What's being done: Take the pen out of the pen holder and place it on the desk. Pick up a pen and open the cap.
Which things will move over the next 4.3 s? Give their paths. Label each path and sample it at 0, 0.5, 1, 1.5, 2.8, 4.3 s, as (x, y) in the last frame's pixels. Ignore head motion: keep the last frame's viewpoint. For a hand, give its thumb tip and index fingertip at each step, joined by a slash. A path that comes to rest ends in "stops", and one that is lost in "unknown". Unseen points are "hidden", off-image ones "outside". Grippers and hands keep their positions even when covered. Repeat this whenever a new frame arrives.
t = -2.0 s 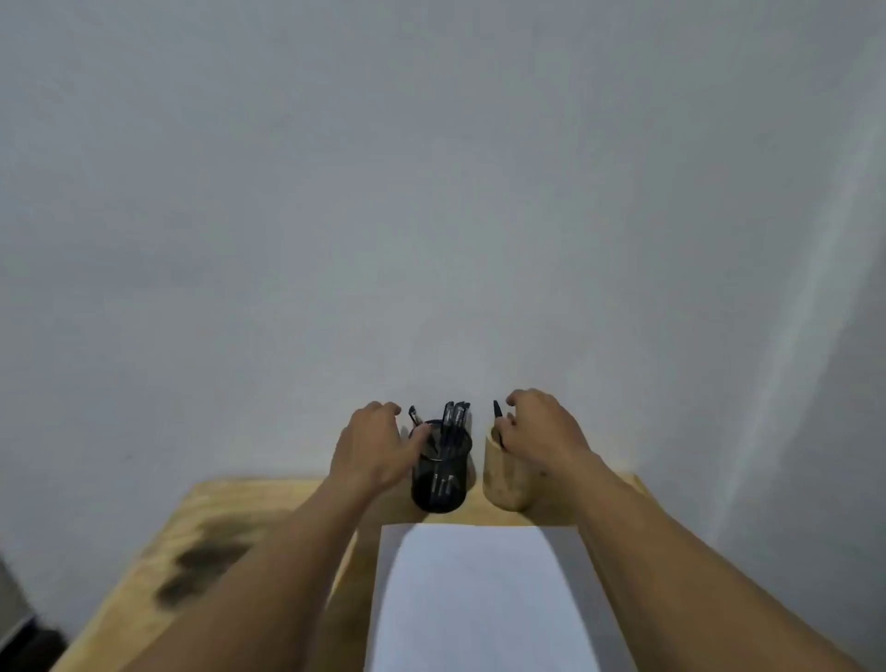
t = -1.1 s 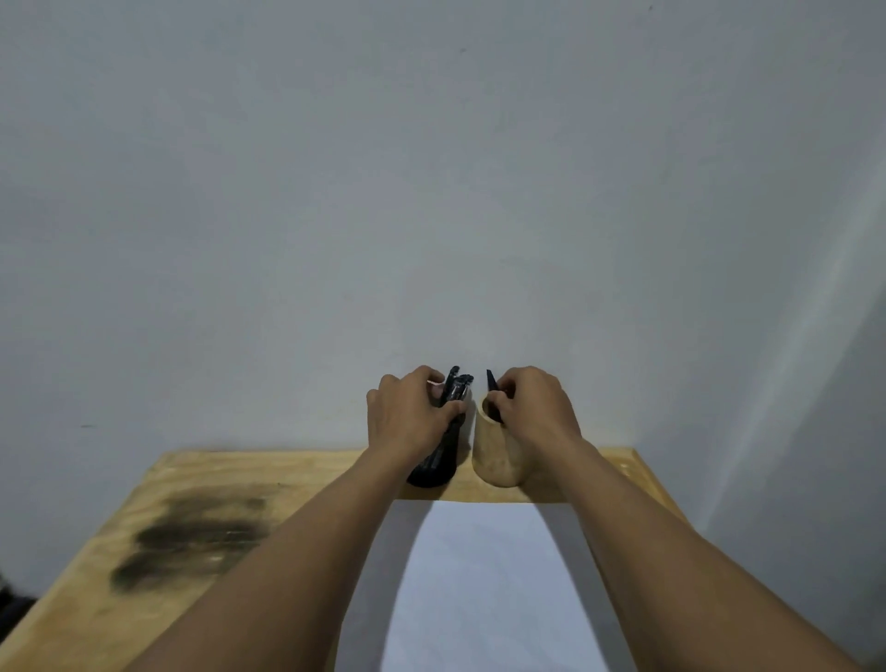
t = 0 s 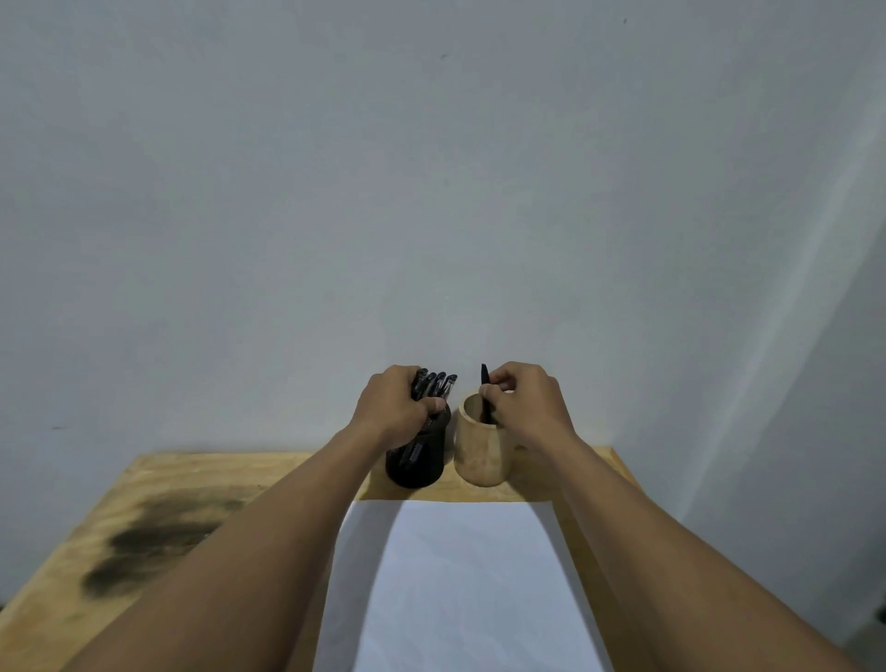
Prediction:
black ballpoint pen: (486, 395) (490, 369) (341, 412) (226, 585) (213, 638) (390, 472)
bunch of clear gel pens: (429, 396) (414, 354) (220, 428) (99, 611) (103, 642) hidden
left hand: (441, 399)/(425, 403) (434, 329)/(430, 326) (272, 380)/(260, 380) (174, 548)/(151, 543) (168, 581)/(172, 555) (300, 485)/(312, 489)
right hand: (485, 383)/(488, 380) (491, 337)/(491, 331) (339, 367)/(342, 360) (226, 523)/(232, 543) (217, 597)/(220, 590) (369, 460)/(356, 483)

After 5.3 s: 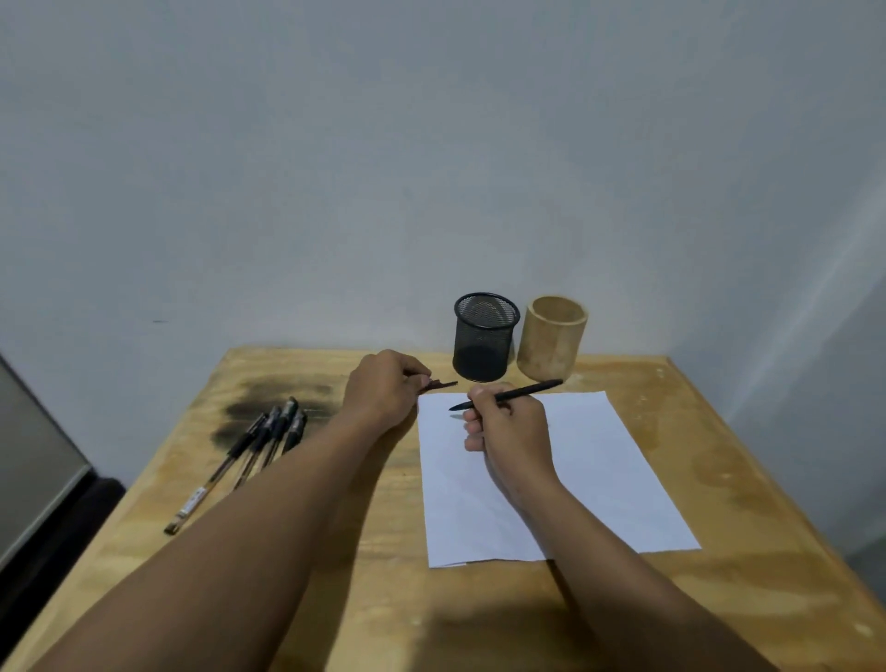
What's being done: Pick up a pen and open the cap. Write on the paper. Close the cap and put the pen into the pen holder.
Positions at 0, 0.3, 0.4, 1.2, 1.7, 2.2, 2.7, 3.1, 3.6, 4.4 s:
black ballpoint pen: (507, 395) (504, 394) (503, 389) (466, 379) (465, 379) (472, 376) (478, 375) (489, 359) (507, 359) (528, 336)
black pen cap: (439, 385) (430, 385) (430, 385) (430, 385) (430, 385) (430, 385) (430, 385) (430, 385) (438, 385) (471, 338)
left hand: (423, 373)/(427, 376) (428, 416)/(421, 394) (429, 421)/(422, 392) (428, 429)/(414, 384) (427, 429)/(413, 385) (428, 429)/(412, 385) (426, 430)/(411, 386) (428, 429)/(414, 386) (423, 376)/(430, 377) (453, 344)/(463, 340)
right hand: (476, 388)/(466, 398) (475, 390)/(463, 404) (472, 387)/(464, 400) (442, 386)/(448, 399) (441, 390)/(448, 399) (445, 386)/(452, 395) (451, 383)/(456, 390) (451, 357)/(454, 374) (482, 359)/(478, 370) (499, 330)/(498, 340)

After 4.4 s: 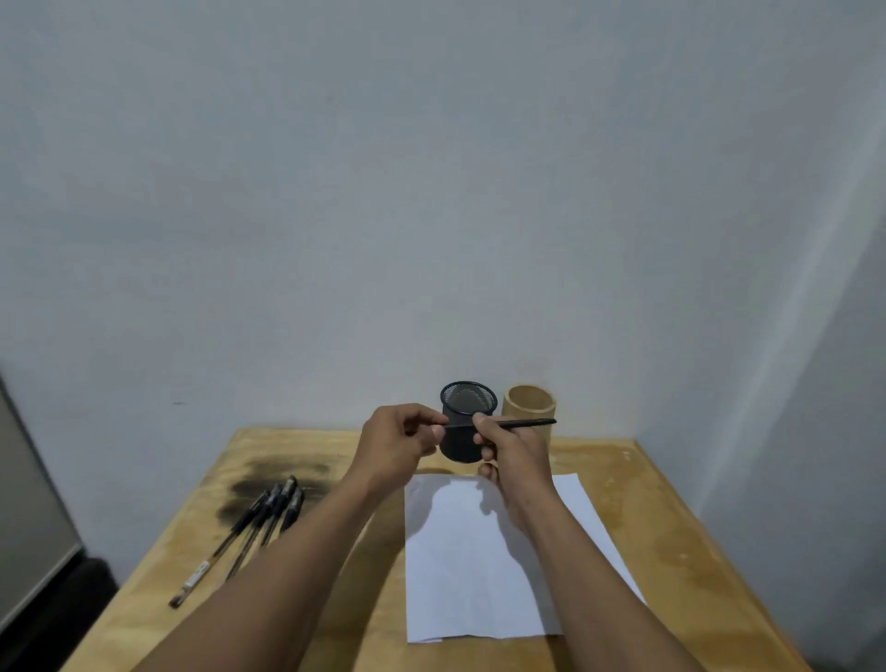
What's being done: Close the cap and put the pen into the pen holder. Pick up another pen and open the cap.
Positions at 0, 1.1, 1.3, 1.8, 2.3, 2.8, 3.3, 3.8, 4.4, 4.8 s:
black ballpoint pen: (498, 424) (512, 413) (559, 379) (539, 369) (528, 384) (523, 378) stops
clear gel pen with black grip: (291, 513) (291, 513) (291, 513) (291, 513) (291, 513) (291, 513) (285, 530) (278, 548) (315, 519) (408, 433)
left hand: (436, 430)/(445, 426) (487, 396)/(500, 393) (518, 436)/(518, 419) (547, 441)/(516, 404) (537, 436)/(510, 406) (513, 439)/(503, 422) (307, 520)/(295, 505) (269, 592)/(248, 581) (283, 544)/(280, 537) (382, 490)/(374, 475)
right hand: (474, 418)/(473, 427) (544, 422)/(533, 424) (571, 386)/(564, 387) (548, 365)/(547, 362) (548, 377)/(547, 373) (532, 386)/(529, 379) (369, 477)/(369, 463) (300, 540)/(273, 537) (335, 514)/(327, 518) (401, 449)/(400, 460)

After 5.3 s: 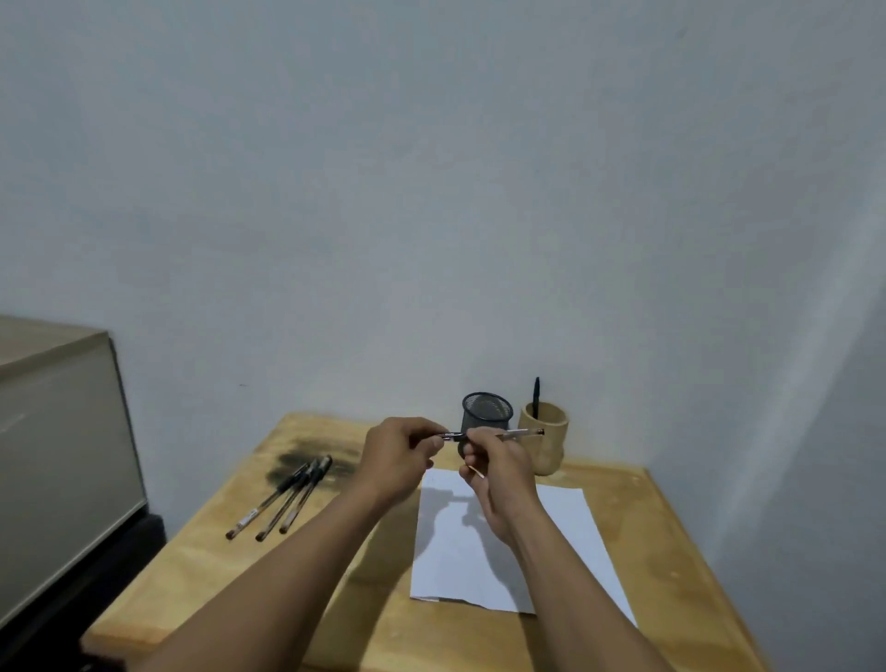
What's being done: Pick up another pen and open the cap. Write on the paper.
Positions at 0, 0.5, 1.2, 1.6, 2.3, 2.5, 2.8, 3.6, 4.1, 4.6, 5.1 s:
clear gel pen with black grip: (487, 435) (498, 432) (491, 446) (491, 454) (493, 449) (498, 446) (494, 448) (491, 452) (492, 470) (502, 485) (496, 481)
clear pen cap with black clip: hidden hidden hidden hidden hidden hidden hidden (439, 441) (427, 444) (449, 463) (450, 469)
left hand: (435, 437)/(444, 435) (447, 430)/(454, 430) (435, 435)/(441, 446) (434, 435)/(442, 438) (436, 435)/(442, 438) (444, 436)/(449, 439) (438, 432)/(443, 438) (432, 434)/(436, 444) (419, 444)/(428, 446) (444, 452)/(444, 455) (433, 505)/(428, 477)
right hand: (467, 436)/(467, 438) (470, 427)/(469, 432) (459, 437)/(458, 442) (457, 440)/(454, 445) (462, 434)/(459, 440) (467, 433)/(464, 438) (463, 434)/(460, 439) (468, 440)/(465, 445) (469, 456)/(459, 462) (477, 467)/(465, 476) (470, 468)/(463, 475)

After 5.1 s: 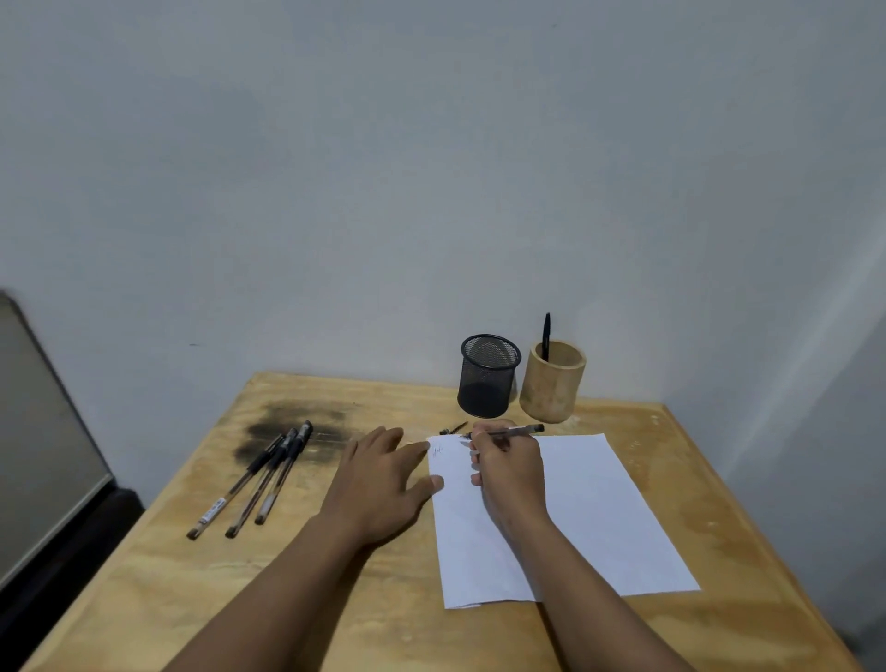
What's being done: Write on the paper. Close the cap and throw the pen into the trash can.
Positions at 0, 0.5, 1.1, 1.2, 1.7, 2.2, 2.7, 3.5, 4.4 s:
clear gel pen with black grip: (503, 432) (486, 432) (480, 436) (482, 435) (487, 433) (505, 427) (535, 408) (533, 393) (584, 402)
clear pen cap with black clip: (453, 430) (453, 430) (453, 430) (453, 430) (453, 430) (453, 430) (458, 429) (478, 401) hidden
left hand: (438, 475)/(428, 439) (435, 472)/(428, 429) (437, 472)/(429, 428) (437, 474)/(429, 428) (437, 473)/(429, 427) (437, 472)/(427, 429) (447, 417)/(446, 422) (463, 400)/(474, 404) (525, 393)/(537, 400)
right hand: (478, 427)/(470, 436) (459, 435)/(459, 448) (455, 442)/(458, 450) (456, 440)/(460, 448) (462, 438)/(465, 446) (473, 427)/(475, 436) (500, 398)/(497, 415) (500, 384)/(502, 396) (588, 407)/(575, 381)

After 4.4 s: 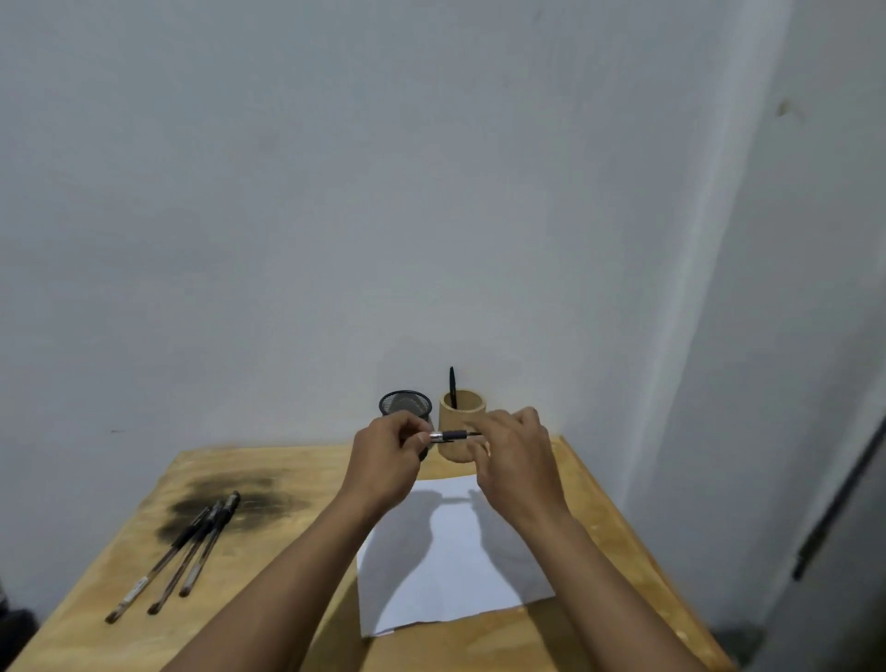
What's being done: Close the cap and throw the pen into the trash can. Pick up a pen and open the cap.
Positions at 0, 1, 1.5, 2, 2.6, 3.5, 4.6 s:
clear gel pen with black grip: (468, 435) outside outside hidden hidden hidden hidden
clear gel pen with black grip: (210, 545) (210, 545) (210, 545) (210, 545) (210, 545) (210, 545) (232, 545)
left hand: (422, 434)/(432, 438) (673, 601)/(652, 553) (681, 612)/(656, 558) (685, 612)/(654, 554) (643, 554)/(604, 534) (177, 554)/(150, 546) (210, 570)/(203, 575)
right hand: (472, 439)/(461, 420) outside outside outside (713, 572)/(722, 578) (301, 505)/(309, 477) (245, 529)/(231, 535)

